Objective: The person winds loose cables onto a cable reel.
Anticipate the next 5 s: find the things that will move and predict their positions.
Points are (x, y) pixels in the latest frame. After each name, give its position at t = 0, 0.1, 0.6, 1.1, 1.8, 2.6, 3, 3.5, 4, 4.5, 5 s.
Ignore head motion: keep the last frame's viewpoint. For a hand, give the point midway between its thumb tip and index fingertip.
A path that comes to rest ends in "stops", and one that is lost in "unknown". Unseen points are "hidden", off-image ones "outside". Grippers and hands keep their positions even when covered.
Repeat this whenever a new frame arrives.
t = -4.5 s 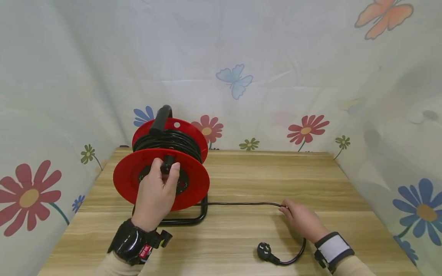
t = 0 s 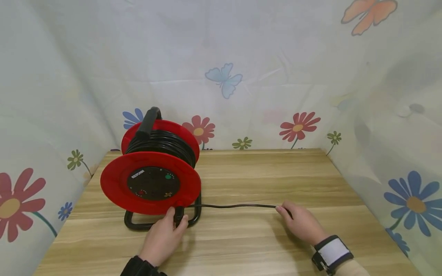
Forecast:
black power cable with plug: (252, 205) (251, 205) (249, 204) (245, 206) (240, 206) (235, 202) (231, 201) (228, 200) (223, 200) (220, 200) (214, 200)
left hand: (188, 213) (187, 214) (184, 217) (175, 219) (163, 221) (155, 219) (144, 217) (134, 214) (126, 208) (121, 202) (116, 194)
right hand: (280, 209) (279, 209) (276, 209) (270, 209) (262, 209) (256, 206) (248, 204) (241, 204) (233, 204) (226, 203) (218, 203)

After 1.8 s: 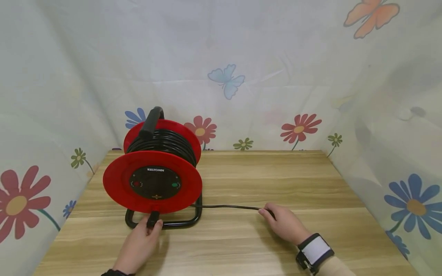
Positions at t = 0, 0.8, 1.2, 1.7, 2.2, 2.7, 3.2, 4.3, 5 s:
black power cable with plug: (241, 207) (237, 202) (232, 202) (230, 201) (225, 200) (221, 200) (215, 200) (205, 201) (200, 201)
left hand: (165, 220) (156, 219) (146, 216) (136, 213) (128, 207) (123, 202) (118, 193) (128, 178) (137, 174)
right hand: (263, 210) (257, 207) (249, 205) (242, 205) (234, 204) (227, 204) (219, 203) (205, 201) (204, 201)

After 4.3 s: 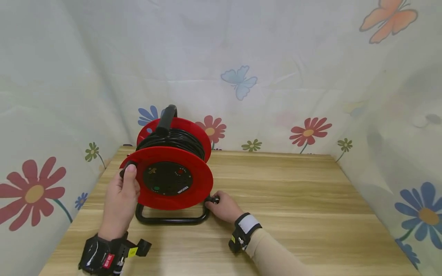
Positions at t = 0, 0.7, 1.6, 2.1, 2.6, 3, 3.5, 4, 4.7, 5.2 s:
left hand: (143, 173) (152, 169) (153, 169) (157, 168) (158, 168) (166, 167) (180, 168) (191, 171) (202, 176) (205, 179)

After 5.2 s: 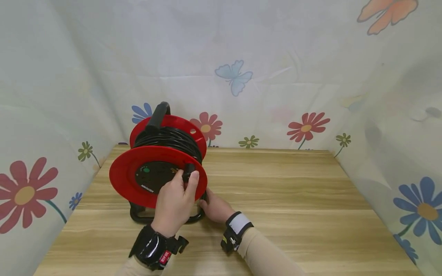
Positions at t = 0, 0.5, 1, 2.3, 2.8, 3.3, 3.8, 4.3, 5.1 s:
left hand: (199, 178) (205, 186) (207, 196) (199, 209) (195, 212) (191, 212) (182, 213) (174, 214) unknown

